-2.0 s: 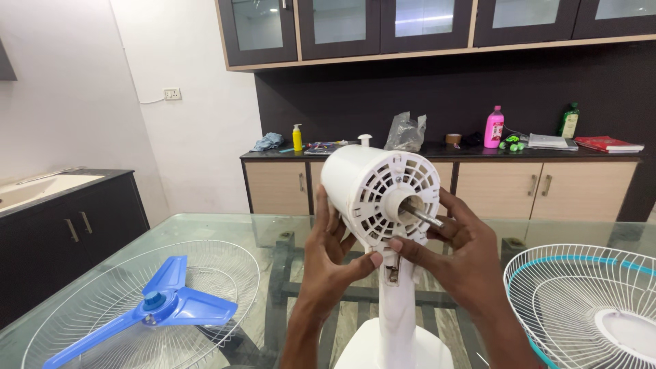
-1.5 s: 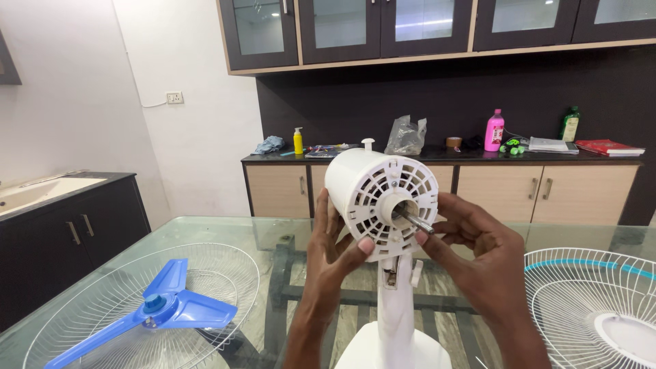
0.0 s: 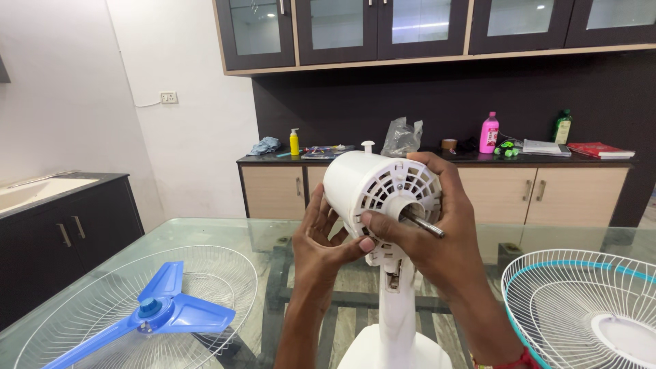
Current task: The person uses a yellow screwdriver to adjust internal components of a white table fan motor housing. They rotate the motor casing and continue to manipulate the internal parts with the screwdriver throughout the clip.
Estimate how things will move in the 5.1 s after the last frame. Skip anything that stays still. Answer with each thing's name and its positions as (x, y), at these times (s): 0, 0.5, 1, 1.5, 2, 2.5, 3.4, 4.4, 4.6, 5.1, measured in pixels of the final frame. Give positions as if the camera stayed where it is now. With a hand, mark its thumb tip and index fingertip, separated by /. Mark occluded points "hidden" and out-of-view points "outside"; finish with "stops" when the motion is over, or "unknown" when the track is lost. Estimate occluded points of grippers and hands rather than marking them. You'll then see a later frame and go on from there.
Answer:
left hand: (372, 245)/(324, 188) (356, 237)/(321, 183) (344, 216)/(320, 181) (338, 212)/(321, 179) (338, 219)/(317, 180) (331, 211)/(322, 178) (332, 214)/(318, 178) (376, 245)/(329, 179) stops
right hand: (367, 220)/(409, 159) (367, 223)/(408, 160) (370, 222)/(407, 163) (371, 226)/(392, 158) (358, 269)/(391, 159) (365, 256)/(407, 164) (370, 234)/(419, 153) (375, 225)/(402, 160) stops

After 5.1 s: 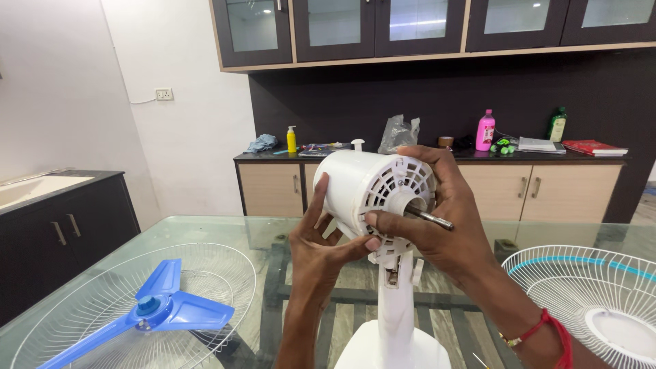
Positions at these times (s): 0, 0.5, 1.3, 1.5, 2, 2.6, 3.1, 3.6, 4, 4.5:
left hand: (376, 246)/(328, 177) (379, 246)/(328, 174) (386, 230)/(334, 184) (386, 229)/(336, 181) (382, 229)/(342, 181) (373, 239)/(319, 183) (380, 237)/(322, 181) (377, 239)/(320, 184) stops

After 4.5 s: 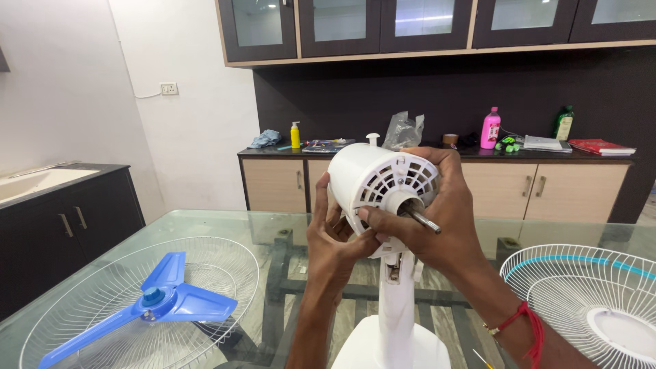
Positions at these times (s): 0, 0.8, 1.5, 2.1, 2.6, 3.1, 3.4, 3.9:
left hand: (381, 237)/(323, 177) (379, 224)/(342, 190) (403, 232)/(340, 168) (425, 208)/(359, 137) (421, 208)/(387, 149) (421, 209)/(385, 154) stops
right hand: (366, 215)/(410, 158) (428, 249)/(441, 190) (425, 245)/(445, 191) (427, 247)/(435, 194) (419, 246)/(426, 170) (405, 234)/(401, 147) (423, 260)/(401, 148) (404, 265)/(400, 151)

